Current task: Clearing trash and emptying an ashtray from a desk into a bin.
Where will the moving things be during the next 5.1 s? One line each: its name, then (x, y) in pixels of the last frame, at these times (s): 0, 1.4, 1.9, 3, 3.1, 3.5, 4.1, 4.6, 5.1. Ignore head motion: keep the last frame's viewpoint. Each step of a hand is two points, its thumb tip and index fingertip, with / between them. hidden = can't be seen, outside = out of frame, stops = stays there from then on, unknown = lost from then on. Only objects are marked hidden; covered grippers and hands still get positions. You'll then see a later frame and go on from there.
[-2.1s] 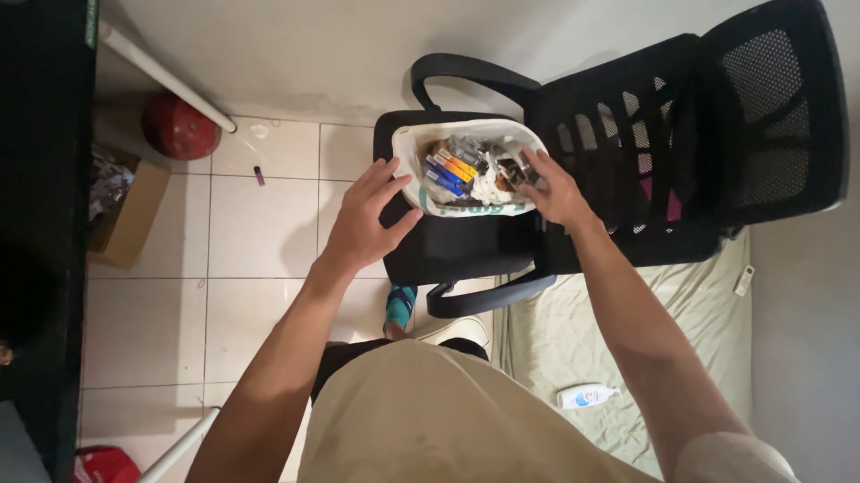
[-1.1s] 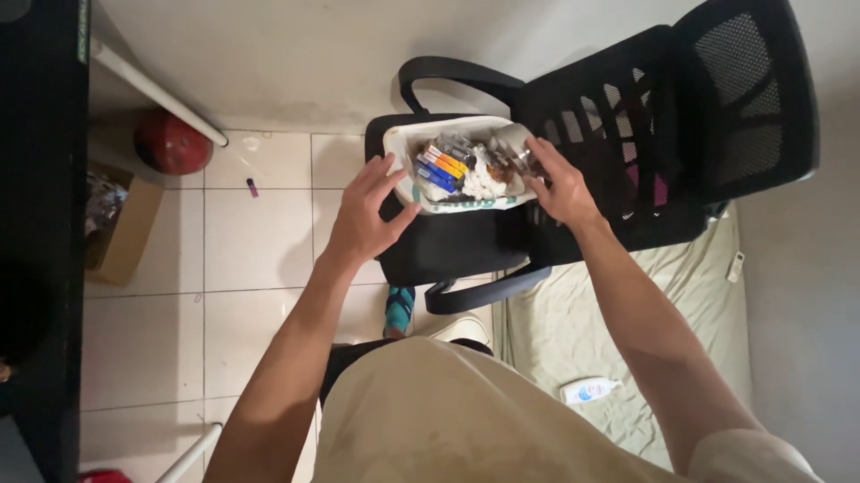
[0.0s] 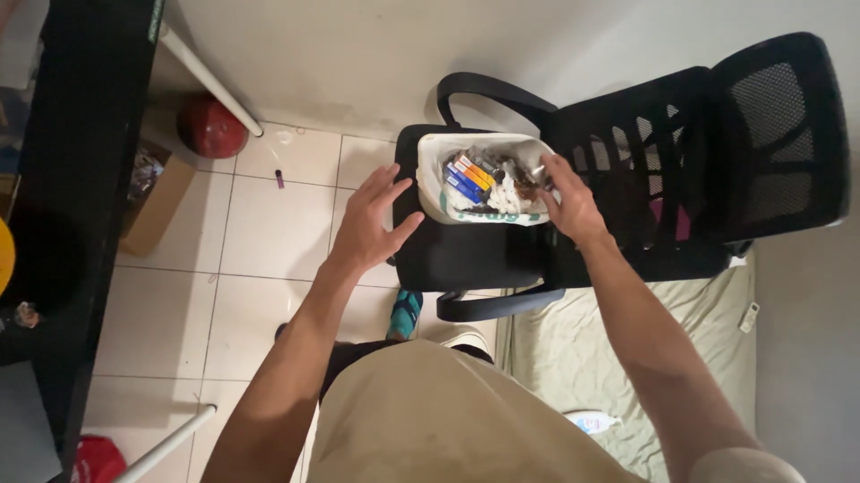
round metal ashtray: (535, 174) (521, 173) (528, 172) (334, 198) (279, 223) (10, 348) outside outside outside
left hand: (419, 216)/(409, 181) (489, 189)/(486, 181) (468, 184)/(467, 182) (304, 263)/(260, 201) (272, 297)/(205, 217) (58, 433)/outside outside outside outside
right hand: (540, 194)/(544, 155) (537, 200)/(555, 157) (544, 199)/(566, 158) (371, 200)/(358, 176) (329, 206)/(315, 191) (69, 295)/(47, 263) outside outside outside

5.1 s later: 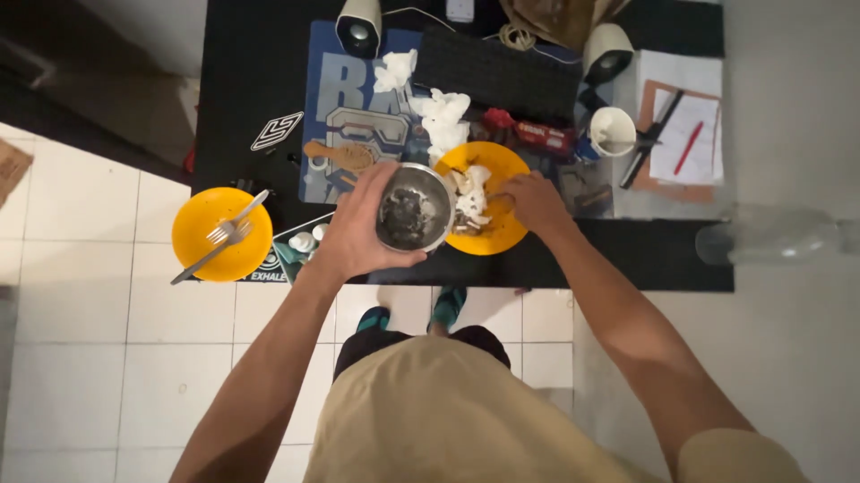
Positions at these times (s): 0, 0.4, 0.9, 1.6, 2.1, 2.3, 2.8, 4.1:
round metal ashtray: (413, 208) (409, 208) (415, 207) (452, 214) (488, 272) (509, 297) (593, 420) outside
metal fork: (494, 197) (487, 195) (498, 180) (498, 199) (506, 279) (550, 314) (592, 440) outside
left hand: (418, 259)/(394, 163) (420, 261)/(386, 164) (423, 263)/(393, 162) (447, 264)/(439, 161) (462, 313)/(492, 221) (475, 338)/(520, 246) (538, 437)/(625, 384) outside
right hand: (511, 199)/(501, 192) (504, 200)/(503, 192) (530, 192)/(529, 184) (521, 216)/(515, 201) (528, 298)/(520, 282) (575, 345)/(565, 325) (612, 479)/(608, 458) outside

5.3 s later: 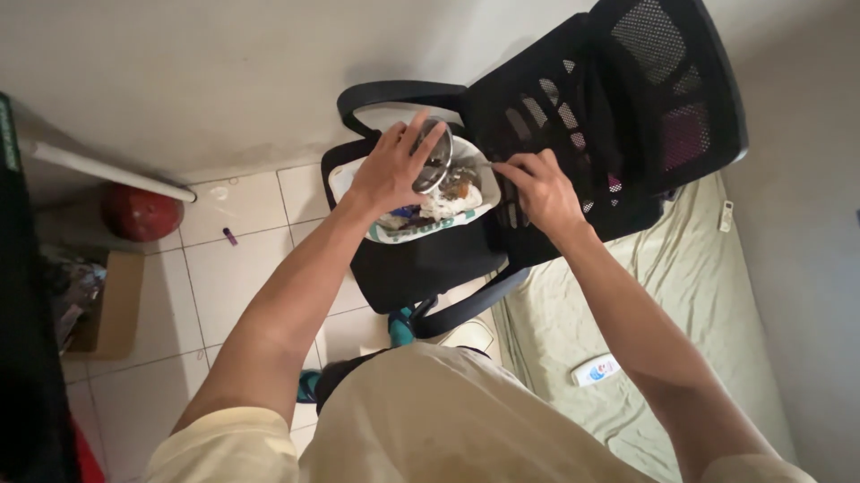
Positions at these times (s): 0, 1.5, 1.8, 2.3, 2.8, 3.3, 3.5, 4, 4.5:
round metal ashtray: (429, 156) (416, 166) (414, 167) (403, 167) (295, 198) outside outside outside outside
metal fork: (476, 164) (519, 193) (508, 167) (488, 162) (422, 157) (142, 272) outside outside outside
left hand: (422, 201)/(442, 125) (413, 211)/(415, 134) (413, 211)/(414, 134) (405, 213)/(399, 131) (321, 238)/(260, 162) (97, 464)/outside outside outside outside
right hand: (525, 185)/(496, 165) (548, 209)/(531, 196) (539, 187)/(524, 171) (516, 175)/(502, 161) (448, 178)/(437, 163) (193, 292)/(166, 292) (27, 395)/outside outside outside

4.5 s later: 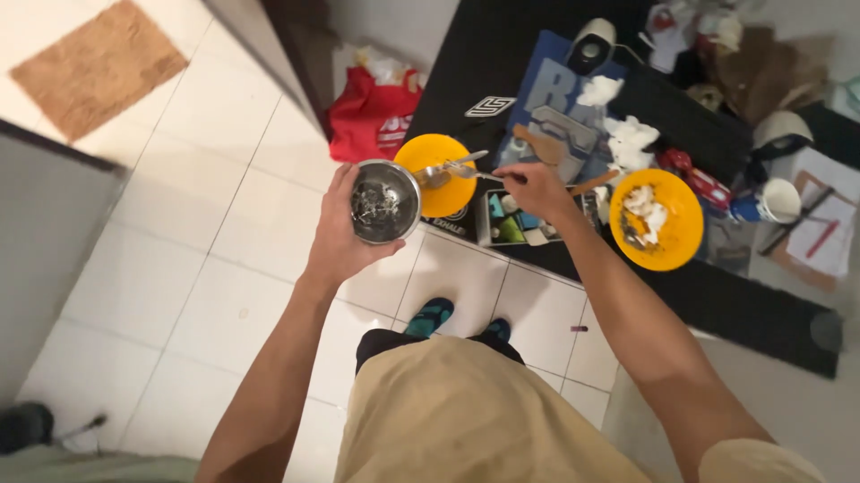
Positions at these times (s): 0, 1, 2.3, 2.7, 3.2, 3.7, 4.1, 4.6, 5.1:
round metal ashtray: (383, 201) (447, 175) (739, 311) (782, 339) (769, 336) (833, 346) (790, 328) stops
metal fork: (476, 174) (485, 164) (423, 170) stops
crumpled stained tissue: (645, 212) (645, 212) (645, 212) (645, 212) (645, 212) (645, 212) (645, 212) (645, 212) (614, 210)
left hand: (399, 248)/(354, 169) (459, 216)/(432, 128) (774, 328)/(811, 256) (805, 328)/(836, 266) (821, 335)/(838, 286) (767, 278)/(770, 232) (660, 233)/(662, 198) (625, 237)/(630, 203) (613, 236)/(618, 201)
right hand: (505, 180)/(496, 174) (508, 165)/(501, 151) (816, 346)/(810, 334) (853, 373)/(851, 363) (824, 369)/(822, 361) (835, 335)/(854, 321) (749, 261)/(765, 230) (659, 238)/(662, 197) (628, 230)/(619, 198)

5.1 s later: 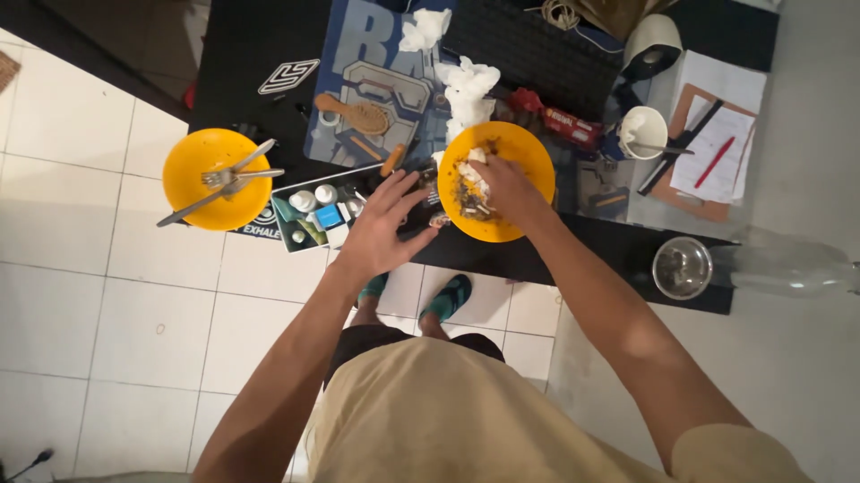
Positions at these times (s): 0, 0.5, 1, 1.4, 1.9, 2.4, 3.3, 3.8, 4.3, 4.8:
crumpled stained tissue: (474, 173) (512, 180) (591, 276) (644, 455) outside outside outside outside stops
left hand: (433, 232)/(427, 190) (439, 222)/(432, 187) (495, 271)/(519, 234) (551, 375)/(584, 349) outside outside outside outside (488, 385)/(510, 347) (444, 260)/(457, 218)
right hand: (492, 194)/(471, 161) (519, 196)/(516, 167) (583, 297)/(611, 276) (630, 471)/(672, 471) outside outside outside outside outside (545, 318)/(560, 296)

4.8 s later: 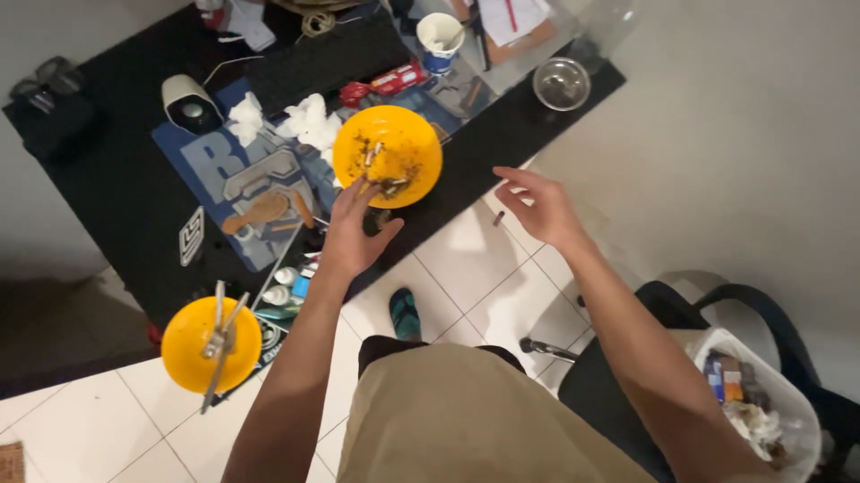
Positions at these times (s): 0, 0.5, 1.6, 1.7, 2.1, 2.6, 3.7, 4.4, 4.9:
yellow plate with ash and cigarette butts: (387, 157) (399, 151) (550, 161) (579, 185) (709, 282) outside outside outside outside
left hand: (398, 225)/(378, 188) (389, 177)/(352, 146) (494, 166)/(491, 131) (519, 191)/(520, 155) (641, 267)/(650, 227) (788, 358)/(799, 317) outside outside outside
right hand: (502, 195)/(497, 170) (450, 157)/(453, 127) (600, 202)/(611, 177) (630, 228)/(640, 203) (771, 343)/(793, 320) outside outside outside outside

